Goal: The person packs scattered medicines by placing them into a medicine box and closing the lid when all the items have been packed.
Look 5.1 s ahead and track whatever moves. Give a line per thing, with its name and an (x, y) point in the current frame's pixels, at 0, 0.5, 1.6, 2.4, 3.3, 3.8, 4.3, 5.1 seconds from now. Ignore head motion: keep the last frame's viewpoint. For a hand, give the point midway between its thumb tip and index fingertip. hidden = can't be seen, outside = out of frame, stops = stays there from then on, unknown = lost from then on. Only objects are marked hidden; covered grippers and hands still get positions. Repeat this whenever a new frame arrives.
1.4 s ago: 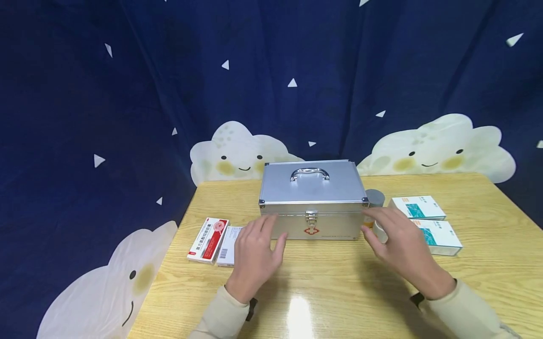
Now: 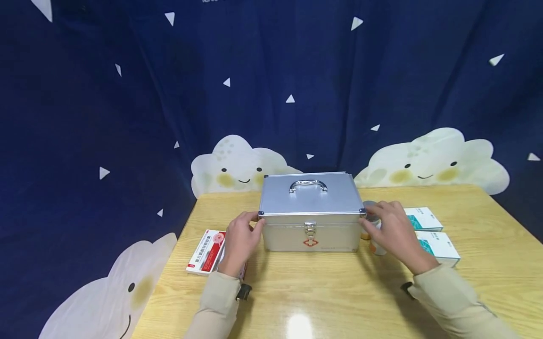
left hand: (266, 216) (268, 220) (267, 221) (268, 221) (268, 216) (265, 211) (263, 208) (263, 200)
right hand: (363, 215) (362, 219) (362, 219) (363, 216) (363, 214) (364, 207) (363, 204) (363, 197)

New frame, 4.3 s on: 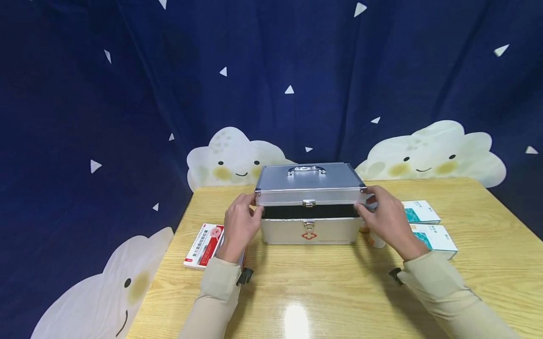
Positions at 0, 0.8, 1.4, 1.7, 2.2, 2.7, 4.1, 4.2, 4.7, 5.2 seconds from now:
silver metal medicine box: (309, 202) (309, 203) (309, 203) (309, 203) (309, 202) (309, 198) (308, 192) stops
left hand: (262, 203) (261, 194) (261, 188) (261, 184) (260, 179) (260, 171) (260, 154) (261, 153) stops
right hand: (363, 198) (363, 191) (363, 187) (362, 182) (363, 176) (363, 166) (361, 149) (361, 148) stops

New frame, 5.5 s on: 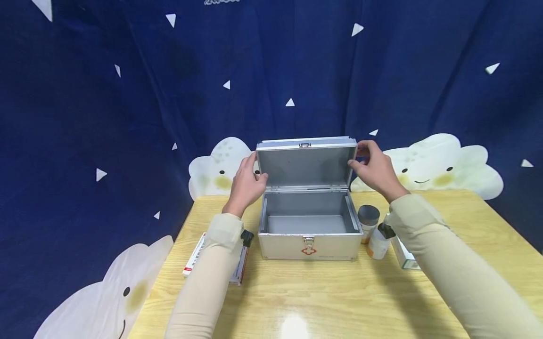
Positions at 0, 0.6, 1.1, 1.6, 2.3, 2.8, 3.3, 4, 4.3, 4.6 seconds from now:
left hand: (264, 162) (267, 165) (262, 183) (257, 195) (254, 203) (255, 210) (265, 215) (270, 217) stops
right hand: (356, 153) (354, 150) (352, 150) (357, 150) (369, 163) (379, 179) (384, 193) (387, 200) stops

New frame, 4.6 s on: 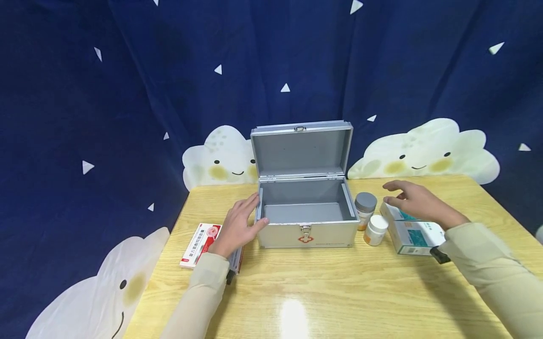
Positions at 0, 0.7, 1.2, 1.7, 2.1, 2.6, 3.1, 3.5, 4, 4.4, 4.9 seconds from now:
right hand: (384, 193) (381, 193) (376, 191) (373, 191) (374, 190) (374, 191) (371, 192) (371, 193) (363, 200) stops

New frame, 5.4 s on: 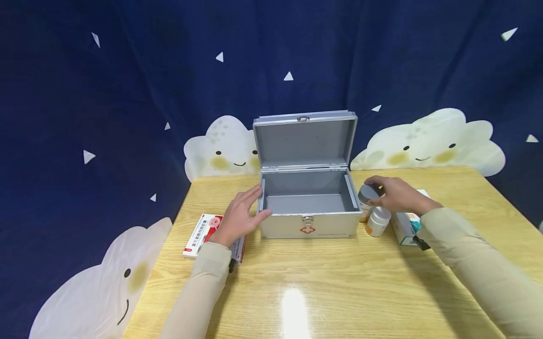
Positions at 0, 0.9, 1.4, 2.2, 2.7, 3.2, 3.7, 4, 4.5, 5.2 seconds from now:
gray-capped medicine bottle: (367, 202) (376, 181) (373, 169) (341, 173) (331, 181) (333, 184) (336, 185) (334, 186) (335, 190) (337, 191)
right hand: (368, 193) (381, 171) (374, 157) (342, 160) (332, 173) (334, 176) (335, 177) (335, 179) (334, 183) (338, 185)

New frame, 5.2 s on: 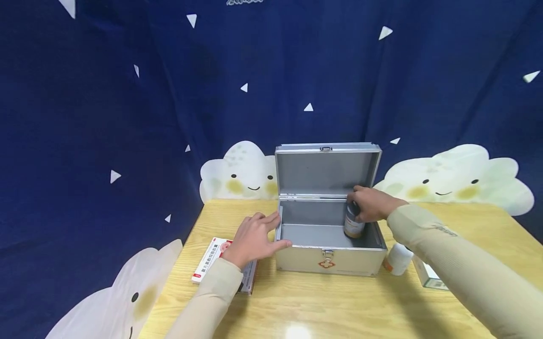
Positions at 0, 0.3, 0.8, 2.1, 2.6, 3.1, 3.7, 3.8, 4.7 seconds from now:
right hand: (355, 213) (354, 212) (354, 212) (355, 211) (357, 205) (403, 205) (415, 237) (415, 237) (410, 243)

